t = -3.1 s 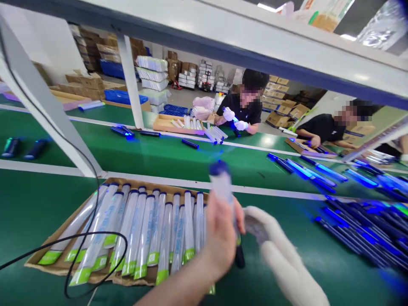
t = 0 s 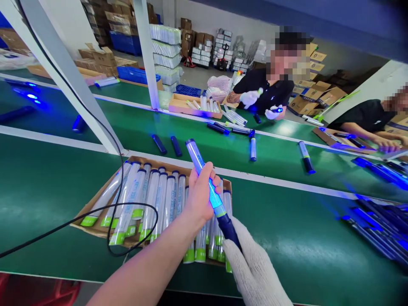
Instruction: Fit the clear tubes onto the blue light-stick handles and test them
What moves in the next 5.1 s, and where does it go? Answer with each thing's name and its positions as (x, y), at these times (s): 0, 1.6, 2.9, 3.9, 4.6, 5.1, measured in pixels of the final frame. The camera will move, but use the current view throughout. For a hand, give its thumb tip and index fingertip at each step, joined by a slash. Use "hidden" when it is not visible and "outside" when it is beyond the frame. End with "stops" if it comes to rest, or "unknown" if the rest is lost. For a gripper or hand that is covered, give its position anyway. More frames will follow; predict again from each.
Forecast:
clear tube with green collar: (205, 178) (251, 195) (321, 166) stops
blue light-stick handle: (229, 234) hidden (347, 187) stops
clear tube with green collar: hidden hidden (212, 180) (213, 188) (198, 181) (201, 186)
blue light-stick handle: hidden hidden (252, 240) (228, 243) (222, 246) (222, 248)
left hand: (216, 161)/(207, 169) (257, 200)/(253, 195) (207, 158)/(212, 162) (200, 160)/(212, 164) (179, 158)/(193, 165) (188, 160)/(202, 170)

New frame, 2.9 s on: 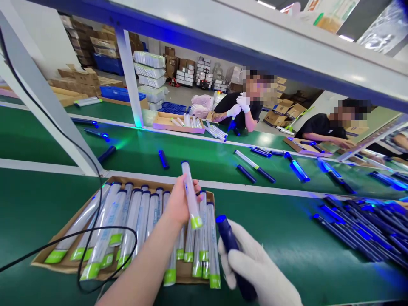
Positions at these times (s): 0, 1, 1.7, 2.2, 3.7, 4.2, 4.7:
clear tube with green collar: (191, 196) (191, 203) (175, 198) (178, 202) hidden (206, 132) (206, 150)
blue light-stick handle: (233, 251) (213, 259) (207, 263) (206, 264) hidden (215, 167) (218, 171)
blue light-stick handle: hidden hidden hidden hidden (238, 151) (238, 151) (252, 164)
left hand: (188, 174)/(192, 178) (180, 177)/(191, 180) (159, 176)/(172, 182) (169, 178)/(181, 187) (265, 244)/(265, 227) (172, 216)/(176, 210) (172, 192)/(171, 185)
right hand: (226, 249)/(214, 227) (210, 278)/(209, 246) (200, 265)/(199, 249) (216, 278)/(203, 262) unknown

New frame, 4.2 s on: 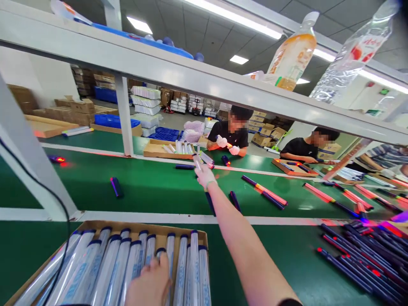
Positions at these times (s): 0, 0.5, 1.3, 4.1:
clear tube with green collar: (199, 166) (200, 184) stops
clear tube with green collar: (160, 258) (160, 257) (166, 252) (172, 231)
blue light-stick handle: (235, 201) (248, 199) outside hidden
left hand: (160, 274)/(166, 261) (161, 240)/(161, 229) (155, 216)/(164, 215) (188, 250)/(189, 232)
right hand: (194, 170)/(197, 172) (241, 196)/(245, 194) outside (180, 241)/(183, 237)

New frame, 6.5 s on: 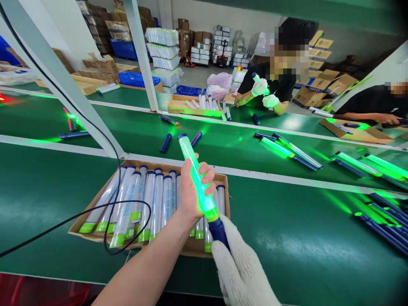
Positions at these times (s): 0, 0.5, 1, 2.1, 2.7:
clear tube with green collar: (197, 177) (217, 184) (237, 192) (252, 139) (252, 139)
blue light-stick handle: (219, 235) (235, 233) (245, 225) (269, 158) (269, 158)
blue light-stick handle: hidden hidden hidden (222, 162) (207, 236)
left hand: (193, 154)/(196, 157) (328, 249)/(304, 238) (240, 188)/(250, 189) (174, 153)/(178, 157) (171, 153)/(178, 157)

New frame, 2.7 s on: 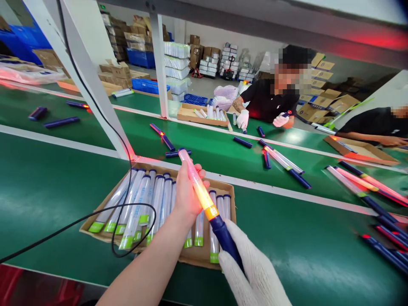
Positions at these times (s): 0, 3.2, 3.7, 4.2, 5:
clear tube with green collar: (198, 184) (342, 160) stops
blue light-stick handle: (226, 241) (233, 145) stops
clear tube with green collar: hidden (202, 193) (189, 187) (191, 179) (194, 179)
blue light-stick handle: hidden hidden (243, 145) (220, 233) (223, 235)
left hand: (186, 160)/(192, 164) (198, 205)/(201, 193) (190, 168)/(189, 170) (186, 159)/(191, 167) (188, 160)/(195, 168)
right hand: (224, 256)/(227, 222) (223, 148)/(226, 147) (237, 152)/(242, 145) (216, 240)/(212, 230) (217, 241)/(216, 219)

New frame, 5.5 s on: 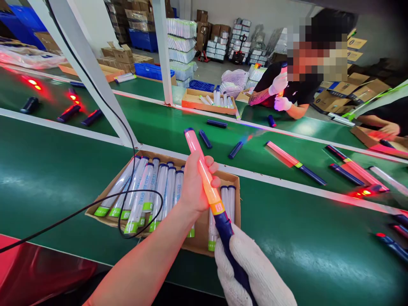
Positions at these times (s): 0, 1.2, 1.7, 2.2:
clear tube with green collar: (203, 172) (297, 227) (269, 189) (253, 167)
blue light-stick handle: (229, 242) hidden hidden (252, 209)
left hand: (201, 146)/(202, 160) (335, 249)/(306, 217) (291, 237)/(281, 225) (213, 201)/(210, 189)
right hand: (239, 241)/(222, 229) (407, 224)/(335, 206) unknown

